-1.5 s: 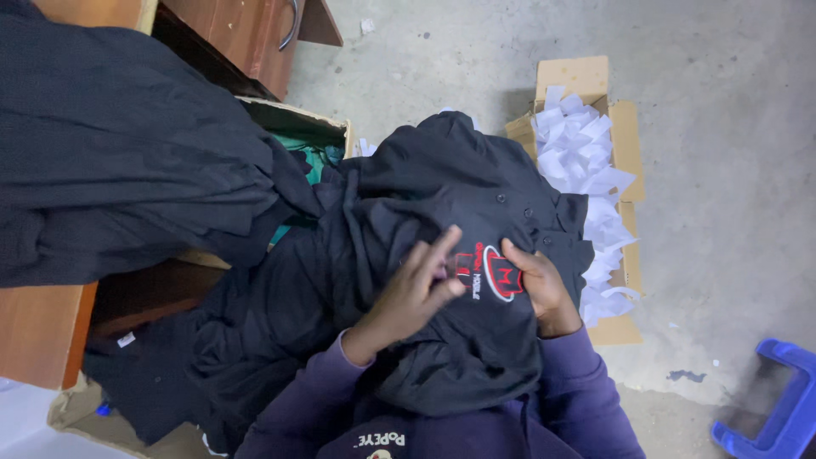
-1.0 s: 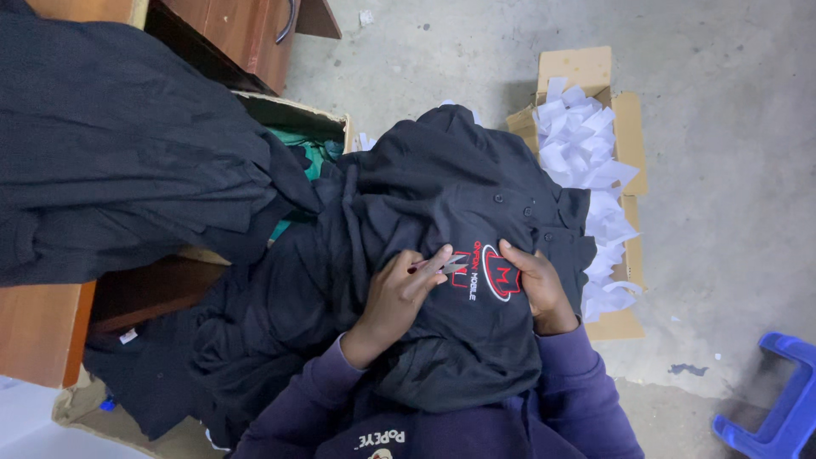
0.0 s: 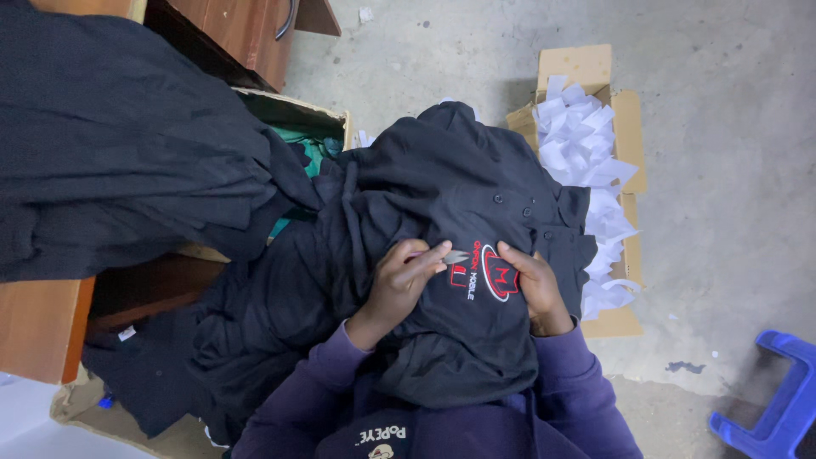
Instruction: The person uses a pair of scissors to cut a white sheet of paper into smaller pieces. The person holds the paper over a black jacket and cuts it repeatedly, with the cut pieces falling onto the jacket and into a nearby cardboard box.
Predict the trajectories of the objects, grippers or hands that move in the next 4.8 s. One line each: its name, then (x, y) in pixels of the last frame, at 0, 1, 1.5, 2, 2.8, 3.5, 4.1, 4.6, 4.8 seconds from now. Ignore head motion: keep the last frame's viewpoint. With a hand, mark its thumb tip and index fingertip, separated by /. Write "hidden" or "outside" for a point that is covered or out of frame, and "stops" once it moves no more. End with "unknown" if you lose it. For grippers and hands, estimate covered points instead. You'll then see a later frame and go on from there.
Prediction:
pink thread snips: (440, 258) (444, 269) (446, 269) (458, 273) (463, 272) (459, 267) (466, 307) (479, 302) (480, 305)
left hand: (444, 273)/(452, 254) (447, 289)/(457, 269) (447, 286)/(459, 269) (460, 292)/(464, 266) (464, 290)/(475, 272) (461, 282)/(464, 261) (474, 326)/(481, 300) (480, 323)/(486, 299) (481, 322)/(489, 305)

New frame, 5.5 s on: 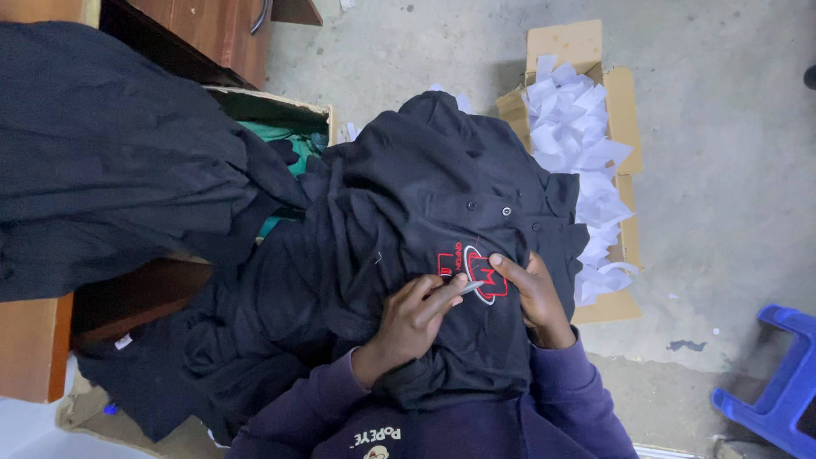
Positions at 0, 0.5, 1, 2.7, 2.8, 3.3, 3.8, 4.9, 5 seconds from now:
black polo shirt with red logo: (459, 241) (455, 215) (443, 203) (376, 286) (376, 286) (376, 286) hidden hidden hidden
black polo shirt with red logo: hidden hidden hidden (456, 178) (449, 175) (454, 167) (449, 225) (463, 237) (464, 235)
pink thread snips: (460, 291) (430, 209) (334, 133) (523, 299) (479, 281) (330, 172) (416, 319) (416, 266) (418, 266)
left hand: (461, 306)/(468, 289) (447, 228)/(462, 216) (339, 128)/(353, 128) (542, 297)/(555, 300) (484, 292)/(508, 278) (356, 166)/(359, 171) (452, 334)/(456, 328) (426, 287)/(435, 265) (429, 289)/(439, 266)
right hand: (493, 261)/(487, 258) (522, 238)/(503, 229) (558, 220)/(568, 174) (527, 283)/(533, 290) (541, 270)/(539, 271) (604, 173)/(561, 139) (525, 247)/(469, 228) (490, 296)/(487, 266) (492, 296)/(490, 268)

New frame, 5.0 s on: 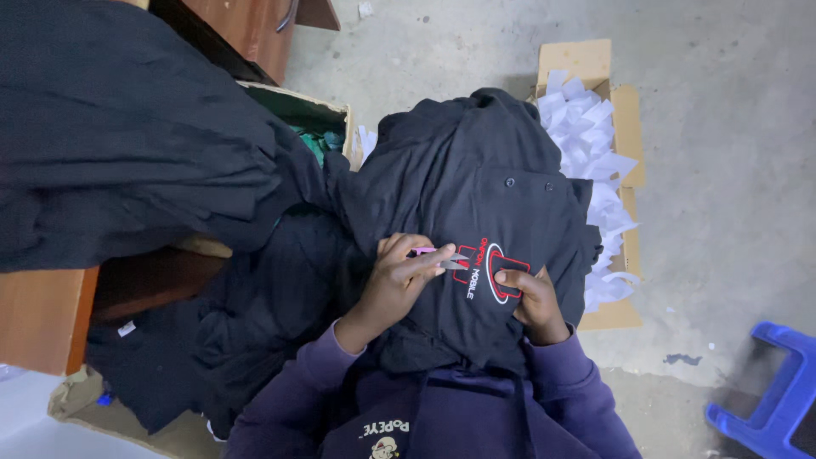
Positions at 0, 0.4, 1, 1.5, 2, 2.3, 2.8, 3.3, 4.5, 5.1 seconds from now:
pink thread snips: (433, 255) (437, 256) (444, 253) (449, 264) (447, 274) (447, 270) (459, 264) (472, 271) (465, 261) (475, 294)
left hand: (443, 277)/(454, 255) (448, 276)/(458, 253) (451, 271)/(458, 249) (453, 281)/(462, 259) (452, 294)/(463, 279) (451, 288)/(461, 275) (462, 281)/(471, 263) (481, 286)/(480, 260) (476, 273)/(472, 253) (481, 307)/(485, 282)
right hand: (499, 291)/(498, 264) (503, 292)/(501, 271) (496, 293)/(499, 275) (503, 290)/(503, 271) (506, 288)/(504, 267) (501, 288)/(503, 267) (496, 285)/(505, 266) (514, 272)/(517, 249) (521, 271)/(519, 256) (527, 261)/(515, 272)

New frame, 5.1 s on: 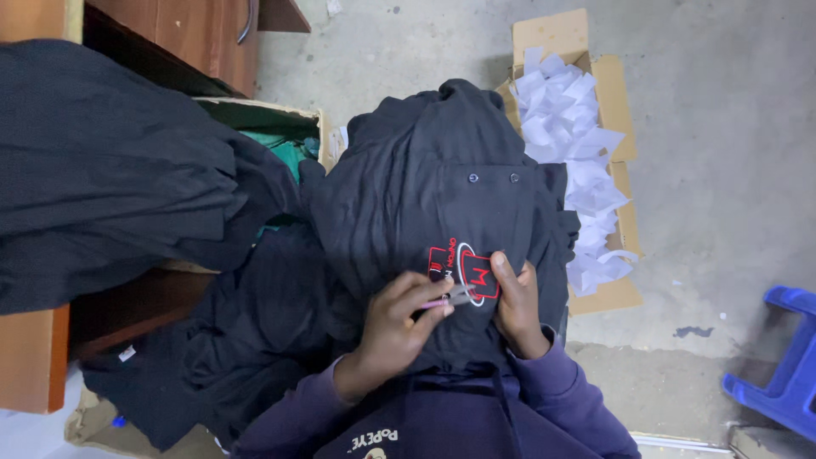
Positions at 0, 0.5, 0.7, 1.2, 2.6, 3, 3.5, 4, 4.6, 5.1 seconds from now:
black polo shirt with red logo: (449, 229) (449, 235) (449, 235) (448, 238) (450, 227) (431, 243) (434, 231) (414, 241) (421, 229) (425, 226)
pink thread snips: (444, 298) (444, 303) (443, 304) (451, 306) (407, 261) (351, 255) (323, 232) (337, 223) (352, 213) (384, 259)
white backing paper sheet: hidden hidden hidden hidden hidden hidden (427, 268) (426, 210) (452, 247) (468, 231)
left hand: (452, 310)/(453, 286) (451, 317)/(449, 294) (450, 319)/(449, 296) (455, 318)/(460, 308) (444, 264)/(438, 228) (394, 276)/(404, 262) (373, 242)/(377, 241) (363, 291)/(367, 272) (362, 216)/(381, 201) (409, 259)/(406, 271)
right hand: (500, 258)/(489, 270) (491, 261)/(481, 272) (489, 262)/(480, 269) (488, 262)/(488, 282) (438, 297)/(439, 299) (448, 264)/(439, 256) (442, 265)/(441, 271) (429, 242)/(431, 242) (497, 284)/(499, 246) (508, 257)/(509, 239)

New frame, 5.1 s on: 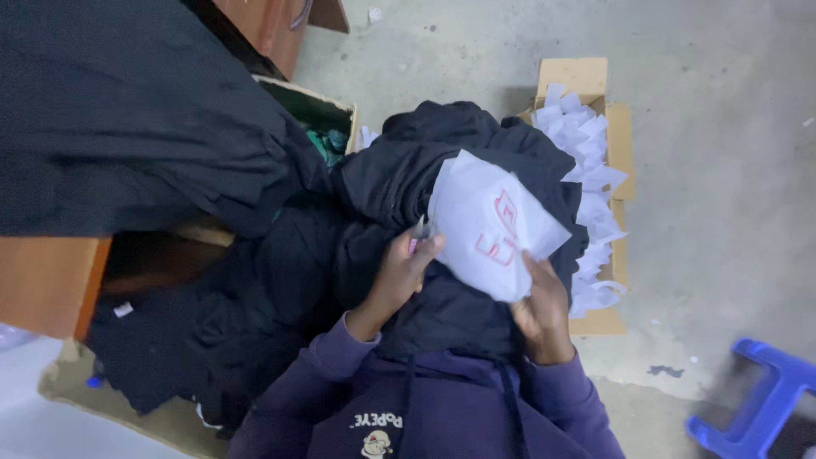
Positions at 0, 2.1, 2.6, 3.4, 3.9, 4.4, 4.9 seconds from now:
black polo shirt with red logo: (453, 217) (443, 210) (436, 203) (441, 201) (434, 198) (430, 201) (426, 197)
pink thread snips: (418, 237) (9, 262) stops
white backing paper sheet: (492, 227) (511, 199) (478, 171) (483, 170) (476, 185) (470, 200) (456, 217)
large black-handled scissors: hidden hidden (409, 334) (425, 317) (428, 288) (426, 287) (425, 267)
left hand: (438, 243)/(431, 255) outside (389, 395)/(382, 381) (417, 375)/(404, 370) (420, 356)/(410, 350) (421, 347)/(408, 336) (424, 328)/(419, 319)
right hand: (524, 257)/(524, 242) (522, 230)/(512, 218) (491, 180)/(477, 184) (495, 173)/(485, 188) (477, 215)/(471, 224) (466, 242)/(466, 255) (454, 269)/(452, 276)

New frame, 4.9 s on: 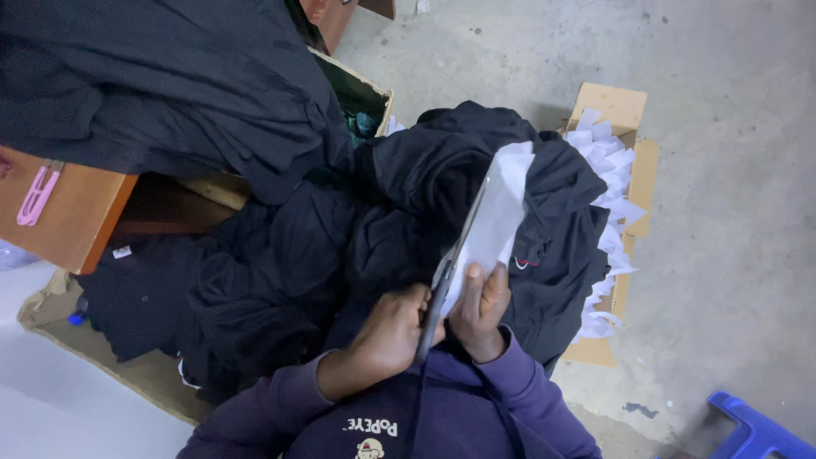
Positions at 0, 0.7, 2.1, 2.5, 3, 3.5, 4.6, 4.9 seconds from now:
black polo shirt with red logo: (465, 198) (485, 199) (480, 205) (490, 207) (496, 201) (494, 202) (486, 213) (490, 211)
white backing paper sheet: (492, 223) (514, 253) (501, 284) (522, 290) (555, 277) (528, 268) (525, 302) (568, 300)
large black-handled scissors: (449, 268) (428, 275) (444, 284) (428, 291) (416, 311) (428, 309) (436, 312) (418, 314)
left hand: (439, 328)/(435, 318) (383, 297)/(379, 281) (414, 336)/(406, 318) (375, 328)/(381, 304) (365, 347)/(385, 304) (389, 357)/(392, 321) (377, 344)/(384, 325) (369, 353)/(381, 323)
right hand: (482, 275)/(477, 281) (522, 261)/(508, 258) (483, 301)/(487, 282) (526, 294)/(520, 270) (539, 301)/(537, 307) (496, 305)/(500, 313) (597, 296)/(544, 256) (567, 309)/(564, 289)

